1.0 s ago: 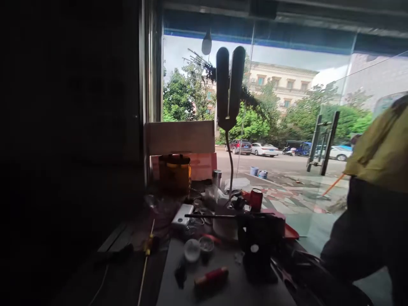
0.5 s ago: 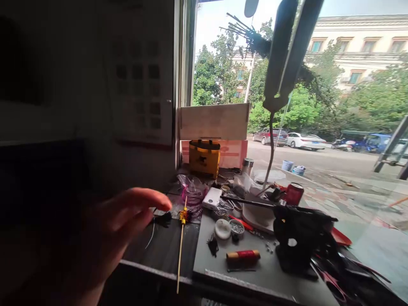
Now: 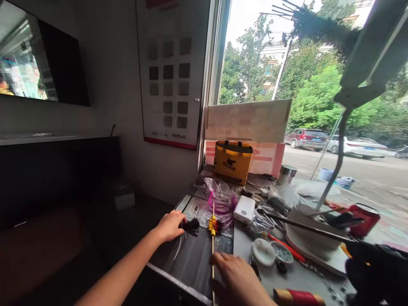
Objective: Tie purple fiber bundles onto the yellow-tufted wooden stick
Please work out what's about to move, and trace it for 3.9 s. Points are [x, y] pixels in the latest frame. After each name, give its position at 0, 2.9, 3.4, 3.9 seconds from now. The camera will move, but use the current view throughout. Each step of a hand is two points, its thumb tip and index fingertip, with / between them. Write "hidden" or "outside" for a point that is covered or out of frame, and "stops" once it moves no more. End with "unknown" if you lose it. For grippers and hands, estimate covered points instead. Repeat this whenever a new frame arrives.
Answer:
wooden stick with yellow tufts: [213, 227] hidden outside outside
clear plastic bag of purple fibers: [221, 196] [215, 209] [215, 235] [215, 235]
left hand: [180, 231]/[187, 225] [191, 211]/[197, 212] outside [345, 303]/outside

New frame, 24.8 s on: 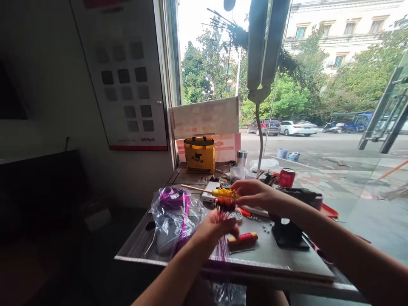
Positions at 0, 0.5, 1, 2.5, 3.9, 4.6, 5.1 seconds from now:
wooden stick with yellow tufts: [224, 195] [229, 206] [235, 198] [221, 246] [260, 244] [230, 233] [223, 225]
small yellow stopper bead: hidden hidden hidden [210, 241] [218, 227] [236, 222] [236, 222]
left hand: [236, 218]/[235, 212] [227, 271]/[230, 266] [229, 270]/[230, 247] [205, 243]/[205, 250] [214, 228]/[212, 229] [216, 228]/[210, 240] unknown
right hand: [233, 202]/[232, 197] [237, 208]/[233, 207] [244, 204]/[240, 199] [279, 257]/[278, 265] [303, 264]/[295, 267] [276, 244]/[276, 253] [307, 237]/[300, 230]

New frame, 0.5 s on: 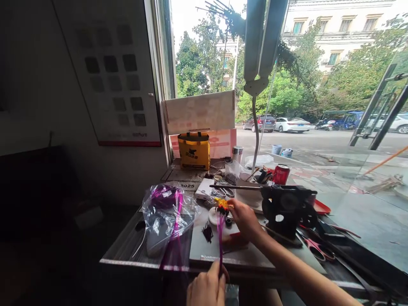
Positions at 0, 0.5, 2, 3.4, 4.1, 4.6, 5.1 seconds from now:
wooden stick with yellow tufts: [222, 205] [229, 196] [212, 250] [253, 244] [222, 234] [215, 227] [208, 219]
small yellow stopper bead: hidden hidden [201, 246] [210, 228] [229, 222] stops
left hand: [219, 274]/[222, 267] [222, 273]/[223, 248] [196, 247]/[196, 254] [206, 229]/[204, 230] [207, 230]/[201, 243] unknown
right hand: [230, 207]/[226, 206] [238, 203]/[234, 197] [273, 258]/[271, 267] [297, 265]/[288, 268] [270, 245]/[270, 254] [301, 236]/[294, 229] [258, 225]/[256, 226]

